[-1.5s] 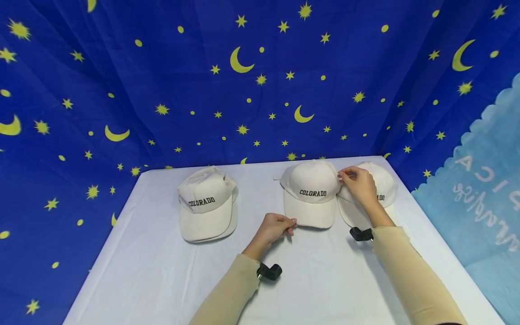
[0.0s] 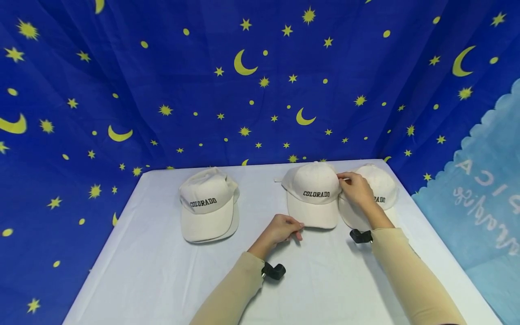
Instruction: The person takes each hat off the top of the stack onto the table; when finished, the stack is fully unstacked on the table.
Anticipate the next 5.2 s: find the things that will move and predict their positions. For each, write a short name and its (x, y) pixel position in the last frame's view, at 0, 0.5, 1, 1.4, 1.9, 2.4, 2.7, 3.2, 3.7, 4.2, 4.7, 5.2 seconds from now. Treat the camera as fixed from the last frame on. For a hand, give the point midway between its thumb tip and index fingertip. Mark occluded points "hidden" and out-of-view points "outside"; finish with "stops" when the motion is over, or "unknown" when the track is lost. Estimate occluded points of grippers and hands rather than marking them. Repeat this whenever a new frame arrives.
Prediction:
left hand: (302, 228) (304, 229) (287, 222) (260, 224) (211, 226) (187, 237) (184, 240) (186, 242) (191, 242) (190, 241) (191, 236) (186, 232)
right hand: (337, 177) (338, 177) (335, 167) (316, 159) (284, 156) (255, 164) (240, 169) (228, 177) stops

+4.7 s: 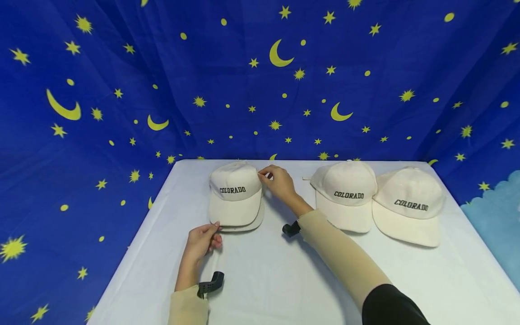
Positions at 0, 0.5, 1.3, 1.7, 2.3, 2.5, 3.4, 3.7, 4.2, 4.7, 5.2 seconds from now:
white Colorado baseball cap: (235, 191) (232, 190) (232, 181) (236, 179) (248, 177) (256, 177) (278, 180) (286, 181) (291, 185) (292, 188) (294, 189)
left hand: (218, 227) (214, 223) (215, 216) (221, 216) (239, 218) (247, 220) (270, 222) (277, 222) (281, 223) stops
right hand: (256, 175) (255, 174) (258, 165) (262, 160) (278, 154) (285, 154) (310, 157) (317, 160) (321, 165) (321, 170) (320, 171)

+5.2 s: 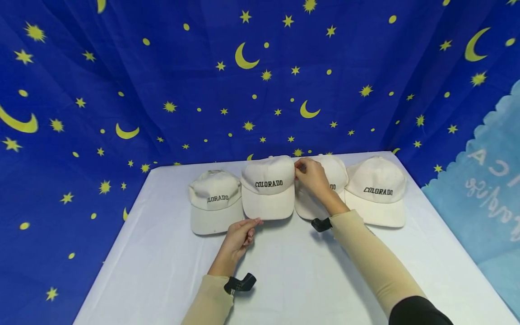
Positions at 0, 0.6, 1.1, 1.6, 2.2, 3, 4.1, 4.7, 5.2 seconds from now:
left hand: (259, 222) (258, 221) (255, 220) (257, 224) (257, 225) (252, 224) (220, 219) (216, 225) (220, 229)
right hand: (292, 167) (292, 169) (292, 171) (292, 173) (292, 175) (292, 169) (269, 160) (241, 175) (228, 192)

